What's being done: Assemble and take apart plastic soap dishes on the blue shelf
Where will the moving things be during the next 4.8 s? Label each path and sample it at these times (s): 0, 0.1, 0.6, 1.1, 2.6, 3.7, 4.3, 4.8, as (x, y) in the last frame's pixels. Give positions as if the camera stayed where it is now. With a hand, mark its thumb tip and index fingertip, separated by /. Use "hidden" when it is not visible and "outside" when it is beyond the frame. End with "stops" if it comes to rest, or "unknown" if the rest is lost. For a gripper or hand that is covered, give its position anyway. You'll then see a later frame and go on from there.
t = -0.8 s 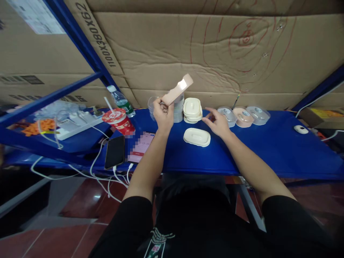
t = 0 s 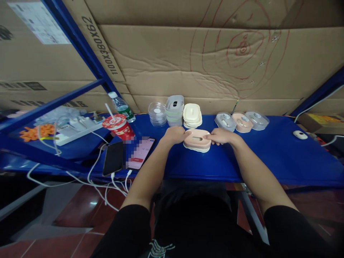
pink soap dish shell: (197, 138) (197, 138) (196, 138) (195, 136) (195, 138) (208, 137) (209, 126) (215, 122)
cream soap dish tray: (197, 147) (197, 147) (196, 140) (195, 137) hidden hidden hidden hidden
clear soap dish lid: (157, 111) (157, 111) (157, 111) (157, 110) (196, 132) (209, 132) (209, 122) (215, 118)
left hand: (191, 131)/(183, 137) (191, 132)/(183, 137) (191, 132)/(182, 138) (162, 118)/(162, 114) (187, 123)/(185, 130) (203, 133)/(200, 132) (202, 133)/(200, 123) (190, 126)/(190, 121)
right hand: (203, 137)/(214, 144) (203, 138)/(214, 144) (201, 136)/(211, 142) (201, 130)/(208, 135) (200, 126)/(210, 136) (212, 122)/(216, 125) (206, 129)/(204, 122) (212, 124)/(211, 119)

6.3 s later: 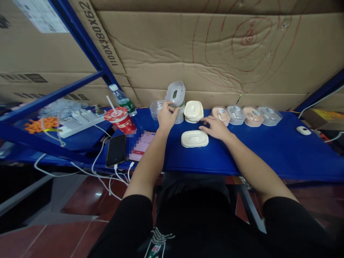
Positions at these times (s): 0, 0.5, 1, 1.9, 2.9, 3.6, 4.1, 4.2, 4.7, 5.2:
cream soap dish tray: (195, 139) (195, 139) (195, 139) (195, 139) (198, 130) (196, 130) (196, 131) (196, 130) hidden hidden
gray soap dish shell: (175, 94) (174, 88) (199, 105) (193, 136) (198, 128) stops
clear soap dish lid: (156, 108) (156, 108) (156, 108) (156, 108) (156, 108) (160, 109) (176, 100) (181, 98) (195, 122) (195, 126)
left hand: (177, 109)/(173, 104) (177, 105)/(172, 103) (187, 111)/(186, 114) (185, 135)/(184, 136) (195, 137)/(192, 124) (163, 112)/(162, 109) unknown
right hand: (200, 127)/(199, 122) (201, 125)/(200, 120) (213, 112)/(210, 103) (202, 132)/(209, 140) (208, 124)/(212, 129) (204, 125)/(209, 132) (204, 124)/(209, 130) (206, 117)/(209, 125) (204, 115)/(211, 124) (203, 119)/(211, 129)

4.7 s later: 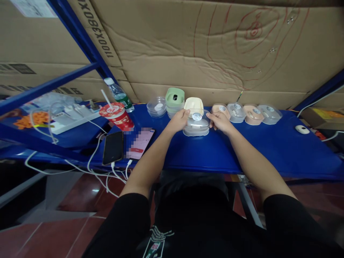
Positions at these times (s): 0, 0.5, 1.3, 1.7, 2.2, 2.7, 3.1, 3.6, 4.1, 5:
gray soap dish shell: (196, 129) (196, 128) (198, 130) (201, 130) (201, 131) (202, 132) (201, 133) (203, 131) stops
clear soap dish lid: (196, 120) (196, 124) (198, 126) (201, 127) (201, 128) (202, 128) (201, 130) (203, 127) stops
left hand: (189, 110)/(189, 116) (191, 116)/(185, 117) (195, 120)/(185, 126) (200, 122)/(188, 128) (202, 125)/(189, 131) (201, 124)/(190, 132) (202, 128)/(195, 132) (203, 132)/(199, 130) (202, 137)/(197, 130) (200, 138)/(199, 117)
right hand: (204, 112)/(211, 121) (203, 117)/(211, 127) (203, 118)/(208, 123) (206, 117)/(210, 124) (206, 117)/(210, 125) (208, 118)/(207, 121) (205, 119)/(206, 120) (208, 117)/(206, 118) (207, 118)/(204, 117) (201, 123)/(207, 114)

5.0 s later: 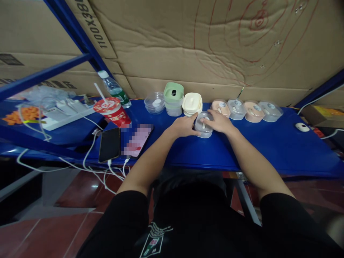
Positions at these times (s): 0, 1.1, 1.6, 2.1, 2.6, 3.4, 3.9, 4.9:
pink soap dish shell: (220, 109) (223, 110) (228, 110) stops
clear soap dish lid: (220, 107) (223, 108) (228, 108) stops
gray soap dish shell: (204, 126) (209, 120) (211, 111) stops
clear soap dish lid: (204, 123) (209, 117) (211, 108) stops
cream soap dish tray: (192, 102) (192, 102) (192, 102) (201, 99) (197, 133) (198, 137) (198, 137) (195, 128)
green soap dish shell: (174, 92) (174, 92) (174, 92) (174, 92) (174, 92) (185, 86) (198, 126) (194, 127)
left hand: (199, 135)/(199, 114) (206, 128)/(204, 115) (196, 117)/(195, 108) (191, 109)/(189, 106) (174, 100)/(173, 99) (176, 98)/(170, 100) (190, 132)/(180, 136) (159, 107)/(158, 105)
right hand: (200, 120)/(206, 110) (215, 109)/(219, 111) (202, 117)/(199, 113) (208, 109)/(215, 94) (199, 123)/(208, 130) (208, 107)/(209, 104) (208, 117)/(213, 126) (200, 123)/(208, 131)

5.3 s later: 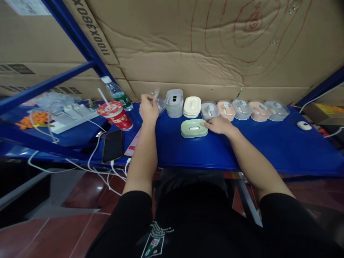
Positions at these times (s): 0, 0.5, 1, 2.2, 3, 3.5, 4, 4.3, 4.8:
green soap dish shell: (194, 128) (248, 130) stops
clear soap dish lid: (156, 99) (194, 104) (194, 121) (248, 127) stops
cream soap dish tray: (192, 105) (192, 105) (192, 105) (192, 105) (199, 103) (194, 130) (194, 131) stops
gray soap dish shell: (174, 98) (174, 98) (174, 98) (174, 98) (174, 98) (174, 98) (175, 98) (174, 86) (200, 104)
left hand: (155, 100)/(153, 98) (176, 93)/(177, 96) (188, 111)/(186, 116) (195, 113)/(195, 109) (193, 114)/(188, 112) (191, 119)/(186, 121) (177, 110)/(178, 101) (176, 103)/(174, 100) (192, 109)/(188, 99)
right hand: (200, 123)/(210, 130) (205, 109)/(205, 110) (204, 112)/(211, 123) (195, 121)/(203, 127) (206, 109)/(208, 107) (195, 132)/(196, 128) (194, 132)/(195, 129) (194, 130)/(195, 127) (207, 106)/(210, 106)

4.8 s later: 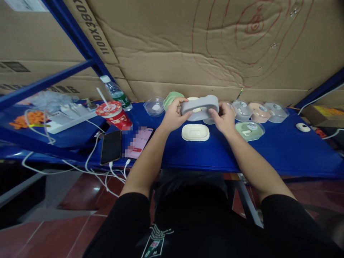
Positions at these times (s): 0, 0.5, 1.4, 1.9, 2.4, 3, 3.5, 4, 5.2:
gray soap dish shell: (200, 105) (196, 130) (192, 130) (194, 131) (194, 131) (194, 132) (194, 132) (227, 130) (240, 129)
clear soap dish lid: (154, 106) (154, 106) (156, 106) (174, 115) (194, 127) (194, 128) (194, 128) (227, 128) (240, 126)
cream soap dish tray: (193, 101) (193, 101) (193, 101) (193, 101) (193, 101) (193, 101) (193, 101) (193, 101) (193, 118)
left hand: (191, 110)/(188, 100) (189, 126)/(189, 122) (155, 109)/(156, 107) unknown
right hand: (207, 107)/(210, 107) (203, 125)/(212, 137) (197, 123)/(207, 131) (210, 102)/(205, 109) (196, 123)/(200, 119) (199, 140)/(197, 120) (198, 143)/(197, 118) (188, 131)/(189, 125) (202, 115)/(205, 117)

